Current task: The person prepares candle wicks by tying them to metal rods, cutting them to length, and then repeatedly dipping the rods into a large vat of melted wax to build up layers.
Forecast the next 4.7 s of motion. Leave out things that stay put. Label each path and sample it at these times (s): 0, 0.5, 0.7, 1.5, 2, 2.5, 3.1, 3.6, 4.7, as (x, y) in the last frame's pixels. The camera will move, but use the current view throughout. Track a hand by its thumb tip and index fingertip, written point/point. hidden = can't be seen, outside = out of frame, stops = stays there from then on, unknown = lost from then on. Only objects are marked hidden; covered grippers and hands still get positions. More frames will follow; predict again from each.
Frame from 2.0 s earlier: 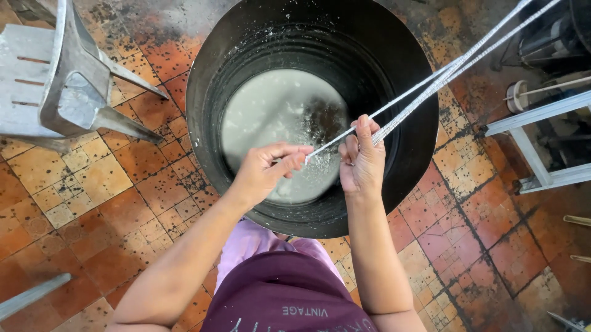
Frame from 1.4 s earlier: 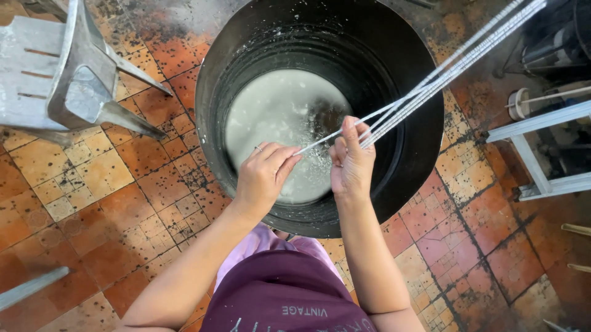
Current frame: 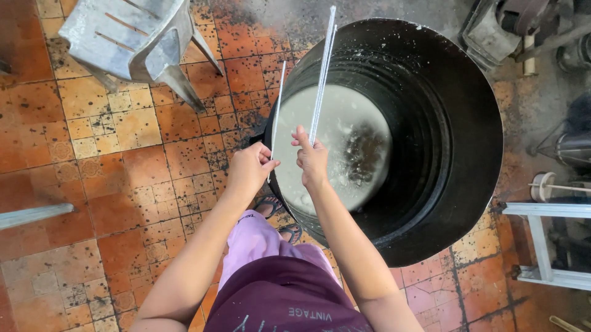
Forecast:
white waxed wick: hidden hidden hidden hidden (359, 161) (360, 148) (368, 143) hidden (437, 196)
bunch of white waxed wicks: (322, 81) (322, 87) (323, 89) (418, 134) (527, 204) (516, 234) (513, 249) (488, 184) (573, 201)
left hand: (278, 165)/(270, 159) (278, 157)/(269, 156) (278, 150)/(270, 156) (349, 180)/(346, 176) (337, 176)/(331, 170) (335, 166)/(338, 159) (343, 152)/(346, 149) (375, 215)/(374, 216) (380, 179)/(378, 178)
right hand: (299, 126)/(293, 136) (315, 135)/(299, 140) (313, 139)/(302, 139) (359, 165)/(355, 159) (447, 222)/(440, 212) (431, 235)/(427, 225) (429, 240)/(423, 231) (430, 222)/(423, 218) (482, 209)/(476, 205)

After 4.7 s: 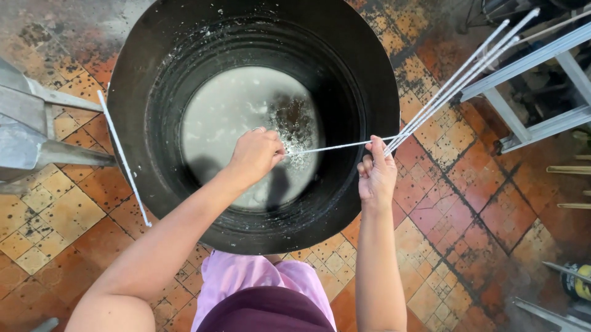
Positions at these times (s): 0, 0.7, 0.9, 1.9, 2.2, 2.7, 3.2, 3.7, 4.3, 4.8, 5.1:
white waxed wick: (337, 147) (285, 117) (288, 120) (281, 151) (128, 146) (120, 148) (121, 141) stops
bunch of white waxed wicks: (452, 88) (441, 172) (401, 192) (444, 108) (276, 98) (232, 118) (230, 127) (292, 127) (388, 119) (417, 127) (411, 122)
left hand: (281, 157)/(278, 157) (274, 142)/(276, 144) (277, 145)/(277, 143) (264, 181)/(265, 182) (146, 192)/(145, 189) (138, 192)/(137, 191) (141, 192)/(141, 195) (262, 209)/(261, 204) (278, 158)/(274, 146) (283, 156)/(285, 154) (279, 151)/(282, 147)
right hand: (378, 140)/(373, 137) (363, 190)/(362, 182) (362, 195)/(361, 180) (366, 184)/(356, 175) (277, 194)/(267, 190) (249, 205)/(240, 203) (251, 202)/(240, 200) (265, 190)/(259, 183) (359, 185)/(347, 178) (354, 192)/(348, 187) (357, 188)/(349, 185)

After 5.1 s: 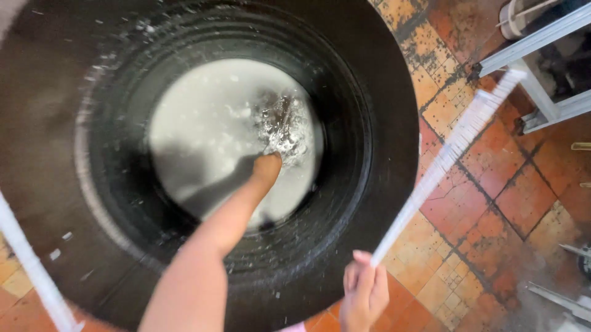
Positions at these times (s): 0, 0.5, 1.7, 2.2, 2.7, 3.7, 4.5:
white waxed wick: (282, 129) hidden (275, 140) (281, 123) (281, 121) (14, 237) (18, 222)
bunch of white waxed wicks: (443, 166) (303, 171) (533, 158) (460, 183) (465, 188) (181, 225) (150, 234)
left hand: (269, 164)/(273, 158) (285, 232)/(282, 235) (240, 176)/(239, 181) (272, 154)/(271, 151) (267, 156)/(269, 156) (8, 316)/(24, 311) (8, 300)/(17, 306)
right hand: (365, 260)/(354, 256) (302, 269)/(308, 249) (407, 240)/(399, 220) (363, 257)/(355, 242) (368, 266)/(359, 250) outside outside

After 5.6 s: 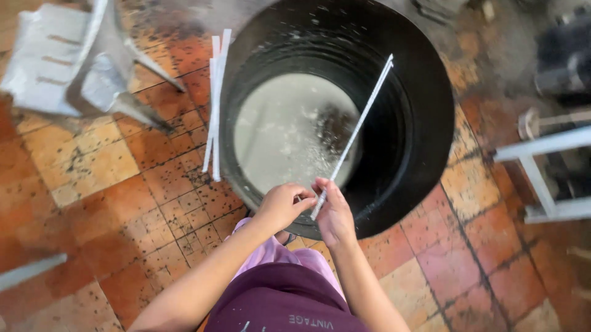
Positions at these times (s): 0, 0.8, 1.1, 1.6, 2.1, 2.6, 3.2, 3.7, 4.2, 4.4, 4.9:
white waxed wick: hidden (359, 147) (334, 146) (332, 135) (336, 132) (354, 144) (397, 172) (371, 138) (331, 129) (332, 131) (341, 129)
white waxed wick: hidden (403, 161) (413, 157) (422, 162) (438, 159) (438, 137) (508, 135) (518, 150) (479, 161) (468, 182) (480, 172)
left hand: (316, 200)/(313, 198) (324, 189)/(322, 191) (315, 177)/(313, 175) (314, 159)/(316, 155) (318, 159)/(321, 157) (361, 194)/(359, 195) (366, 159)/(367, 156) (328, 139)/(326, 139) (315, 146)/(315, 147) (316, 150)/(316, 150) (320, 150)/(324, 151)
right hand: (332, 183)/(322, 180) (374, 188)/(364, 184) (386, 191)/(375, 187) (392, 199)/(380, 195) (392, 199)/(383, 195) (388, 190)/(391, 183) (418, 177)/(417, 174) (444, 180)/(447, 175) (392, 202)/(397, 195) (393, 204)/(397, 198) (395, 211)/(397, 204)

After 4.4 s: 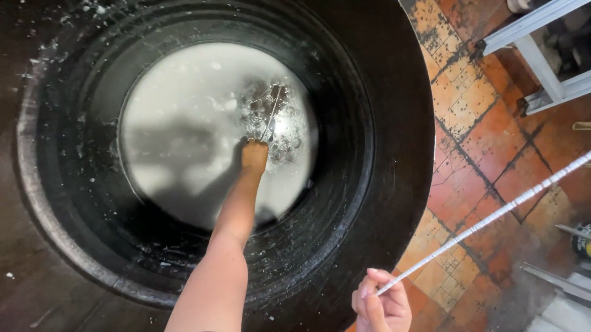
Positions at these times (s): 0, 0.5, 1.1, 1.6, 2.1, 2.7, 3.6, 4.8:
white waxed wick: (272, 113) (278, 117) (358, 231) (391, 262) stops
white waxed wick: (485, 222) (506, 207) outside outside outside (496, 284) (257, 150) (273, 121)
left hand: (260, 148)/(260, 148) (260, 159)/(266, 157) (349, 308)/(344, 299) (373, 330)/(372, 324) (356, 317)/(359, 313) (295, 246)/(289, 250) (264, 213)/(264, 209) (259, 162)/(261, 161)
right hand: (366, 291)/(370, 272) (372, 308)/(372, 290) outside outside outside outside (317, 296)/(319, 262) (353, 312)/(349, 285)

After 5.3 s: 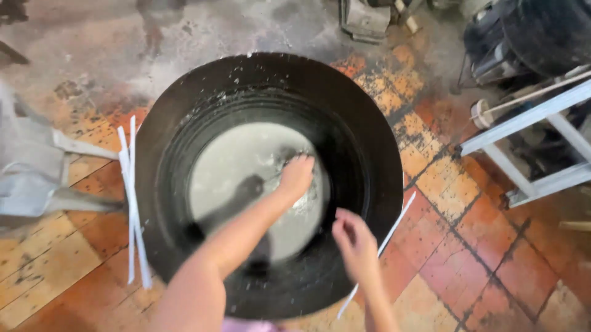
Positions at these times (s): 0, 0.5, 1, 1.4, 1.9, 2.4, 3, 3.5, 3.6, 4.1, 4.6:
white waxed wick: (307, 181) (327, 188) (364, 202) (307, 165) (295, 170) (292, 175) (324, 204) (370, 250) stops
left hand: (306, 175)/(308, 166) (342, 203)/(343, 194) (297, 209)/(296, 206) (270, 194)/(266, 195) (280, 193)/(281, 194) (279, 205)/(281, 204) (317, 227)/(315, 228) (352, 281)/(351, 273) (351, 285)/(351, 278) (341, 284)/(344, 281) (341, 273)/(339, 275)
right hand: (337, 223)/(337, 214) (337, 199)/(336, 197) (413, 202)/(406, 199) (404, 206)/(410, 197) (420, 271)/(422, 260) (431, 278)/(434, 267) (460, 317)/(462, 305) (436, 318)/(438, 304) (437, 320)/(439, 307) outside/(435, 318) (402, 325)/(401, 310)

